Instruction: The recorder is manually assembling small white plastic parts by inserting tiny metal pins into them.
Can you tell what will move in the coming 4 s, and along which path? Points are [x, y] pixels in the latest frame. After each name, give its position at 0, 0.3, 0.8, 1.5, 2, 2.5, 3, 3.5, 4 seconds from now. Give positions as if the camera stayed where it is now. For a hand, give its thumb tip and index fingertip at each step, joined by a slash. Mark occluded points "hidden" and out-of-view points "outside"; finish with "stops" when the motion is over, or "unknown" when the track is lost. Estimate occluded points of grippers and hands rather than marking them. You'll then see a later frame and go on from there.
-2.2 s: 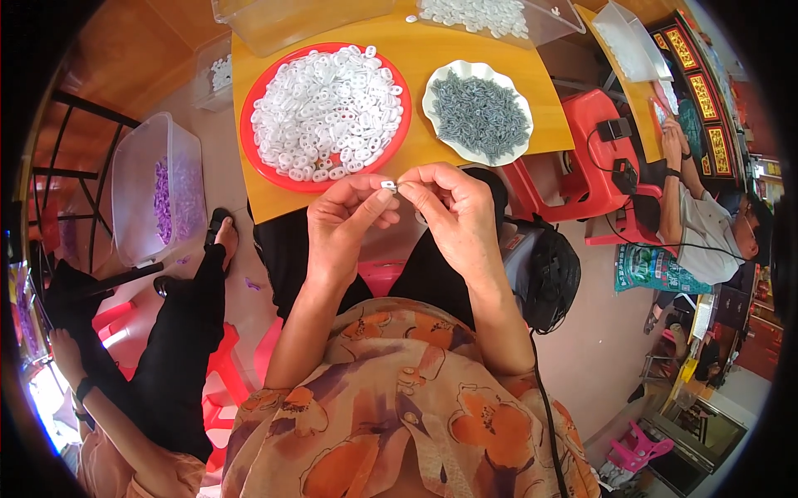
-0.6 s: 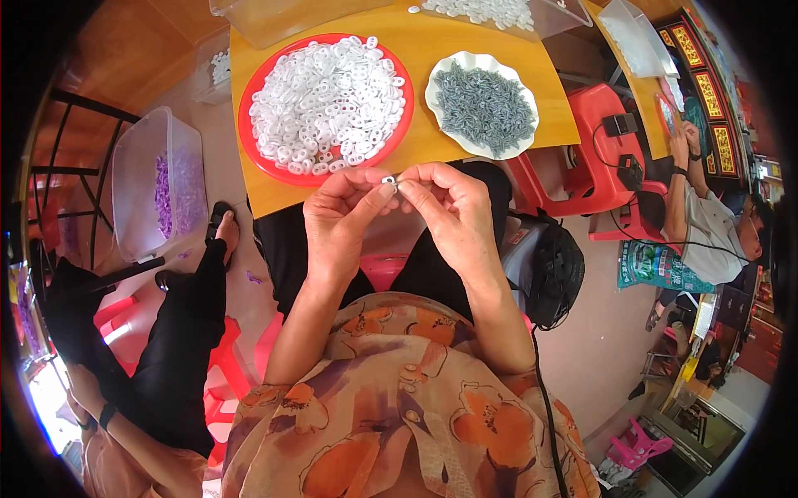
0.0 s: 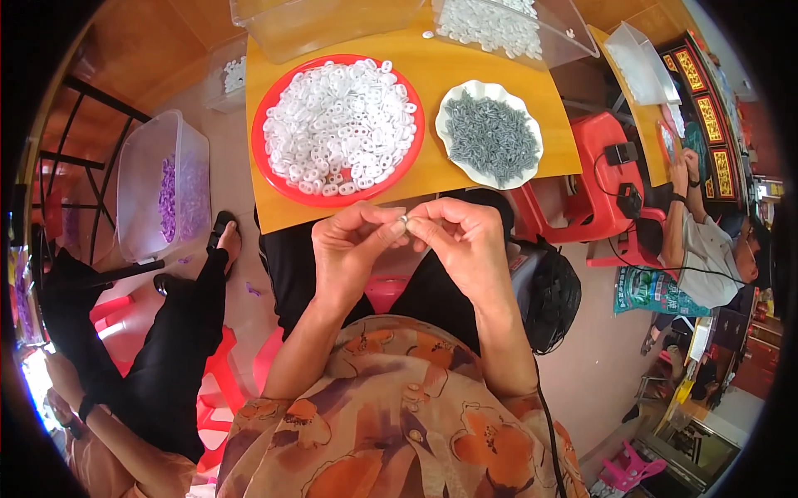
white oval plastic part: [404, 219] [391, 206] [272, 167] [320, 180] [339, 191] [343, 191] [348, 194] stops
tiny gray metal pin: [408, 222] [395, 208] hidden hidden hidden hidden hidden hidden hidden
white oval plastic part: hidden hidden [334, 147] [343, 179] [368, 197] [357, 182] [366, 177] [361, 178] [357, 183]
left hand: [398, 236]/[399, 223] [388, 223]/[389, 212] [269, 181]/[266, 172] [314, 198]/[315, 184] [330, 209]/[331, 195] [334, 209]/[334, 193] [346, 209]/[341, 199] stops
right hand: [413, 231]/[409, 230] [404, 217]/[398, 214] [338, 158]/[339, 146] [357, 186]/[347, 169] [376, 208]/[366, 186] [371, 199]/[367, 177] [378, 193]/[373, 169] [372, 196]/[368, 171] [369, 202]/[367, 178]

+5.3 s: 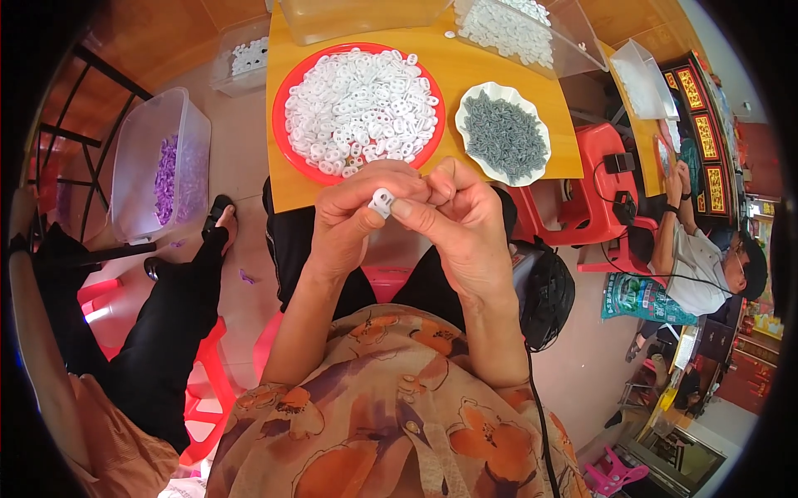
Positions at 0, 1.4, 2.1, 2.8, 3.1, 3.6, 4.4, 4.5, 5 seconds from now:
left hand: [381, 224]/[411, 201] [399, 194]/[421, 183] [428, 209]/[446, 210] [418, 206]/[434, 206] [303, 171]/[290, 157] [307, 175]/[305, 149] [304, 179]/[305, 150] [302, 179]/[304, 151] [302, 176]/[296, 150]
right hand: [400, 214]/[445, 207] [561, 39]/[534, 39] unknown

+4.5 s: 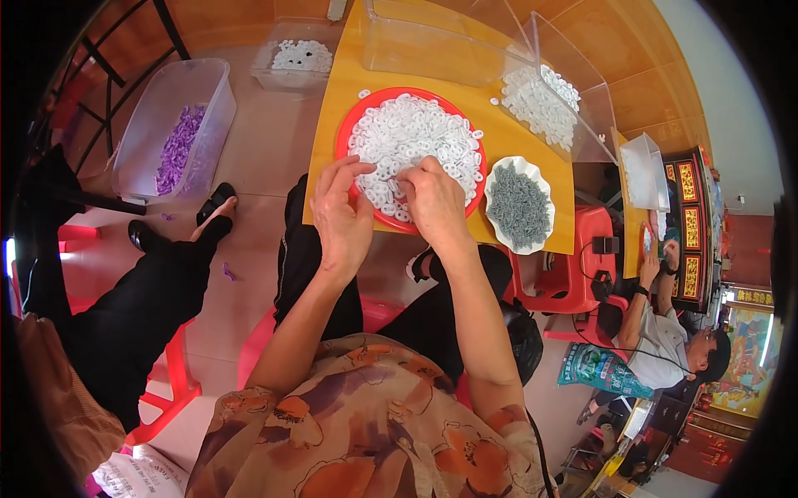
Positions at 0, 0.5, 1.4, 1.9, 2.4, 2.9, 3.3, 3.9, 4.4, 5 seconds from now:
white oval plastic part: hidden hidden [422, 218] [428, 216] [422, 215] [426, 217] [423, 214] [426, 216] [424, 217] [308, 151]
left hand: [356, 204]/[368, 180] [359, 202]/[364, 177] [425, 232]/[423, 224] [424, 229]/[435, 216] [420, 227]/[429, 212] [423, 229]/[429, 220] [421, 227]/[430, 218] [424, 228]/[432, 220] [423, 228]/[431, 220] [314, 172]/[313, 150]
right hand: [409, 194]/[405, 189] [409, 187]/[412, 184] [435, 229]/[423, 234] [532, 210]/[534, 204] [537, 204]/[539, 196] [500, 201]/[503, 198] [510, 199]/[513, 198] [522, 204]/[524, 201] [514, 202]/[515, 196] [504, 195]/[505, 195]

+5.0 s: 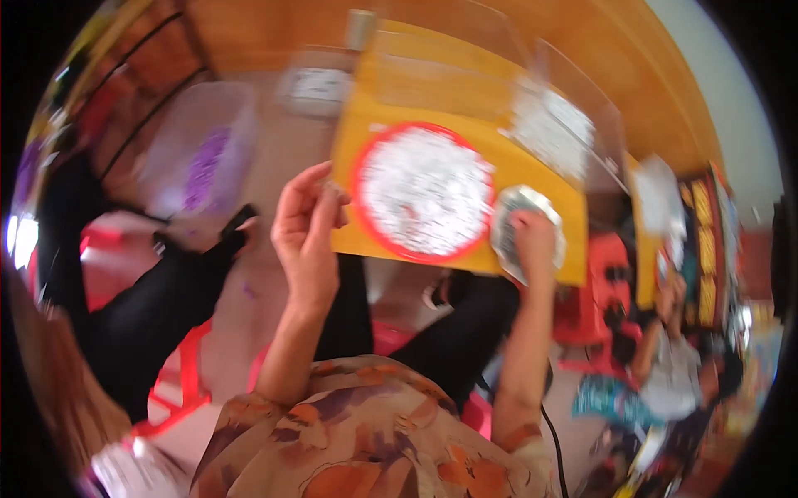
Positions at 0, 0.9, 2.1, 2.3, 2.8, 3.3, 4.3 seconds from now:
white oval plastic part: [334, 186] hidden [447, 257] [445, 256] [449, 258] [446, 255] [440, 253]
tiny gray metal pin: hidden hidden hidden hidden [477, 246] [455, 250] [447, 248]
left hand: [339, 205]/[338, 185] [190, 161]/[150, 148] [442, 266]/[450, 258] [439, 265]/[447, 257] [446, 269]/[451, 250] [444, 269]/[446, 241] [439, 264]/[439, 239]
right hand: [518, 229]/[518, 229] [531, 232]/[533, 229] [546, 243]/[546, 235] [547, 242]/[547, 233] [482, 258]/[487, 243] [461, 260]/[464, 247] [453, 258]/[460, 246]

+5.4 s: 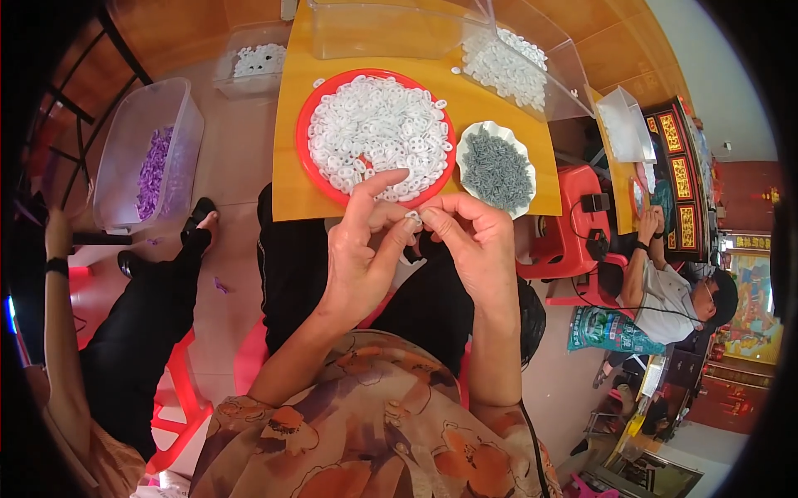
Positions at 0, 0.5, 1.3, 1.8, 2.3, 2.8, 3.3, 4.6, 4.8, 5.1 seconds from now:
white oval plastic part: [413, 218] [419, 227] [336, 172] [397, 200] [410, 211] [414, 215] [416, 227] [415, 212] [420, 222] [417, 231]
white oval plastic part: hidden hidden [380, 128] [408, 196] [432, 198] [428, 210] [431, 208] [421, 206] [426, 214] [422, 224]
left hand: [412, 233]/[401, 187] [419, 242]/[412, 199] [333, 182]/[323, 163] [392, 211]/[381, 175] [406, 226]/[387, 181] [405, 228]/[410, 202] [406, 236]/[413, 199] [412, 229]/[398, 192] [412, 233]/[416, 203] [412, 243]/[431, 224]
right hand: [427, 225]/[424, 222] [432, 235]/[427, 230] [379, 141]/[381, 130] [420, 210]/[410, 192] [440, 216]/[435, 199] [437, 219]/[428, 202] [433, 224]/[425, 208] [430, 222]/[426, 204] [441, 224]/[445, 200] [442, 236]/[464, 215]

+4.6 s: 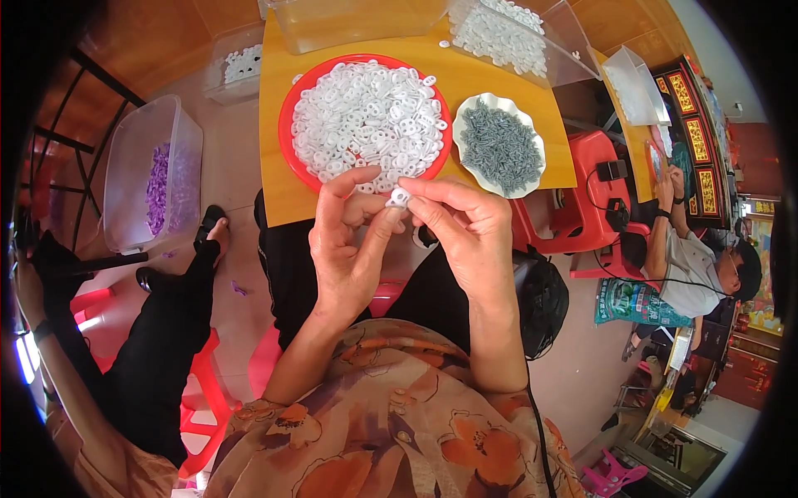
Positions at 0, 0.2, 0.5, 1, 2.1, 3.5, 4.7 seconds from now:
white oval plastic part: [395, 203] [401, 214] [396, 225] [394, 223] hidden hidden hidden
white oval plastic part: [400, 195] [407, 204] [401, 216] [398, 220] hidden hidden hidden
left hand: [395, 222]/[373, 183] [394, 226]/[396, 193] [395, 238]/[416, 213] [394, 239]/[414, 221] [357, 199]/[375, 196] [383, 210]/[402, 209] [388, 216]/[397, 199]
right hand: [412, 213]/[405, 192] [422, 214]/[425, 185] [419, 230]/[445, 202] [410, 240]/[444, 214] [460, 118]/[459, 114] [436, 239]/[438, 233] [523, 165]/[520, 159]

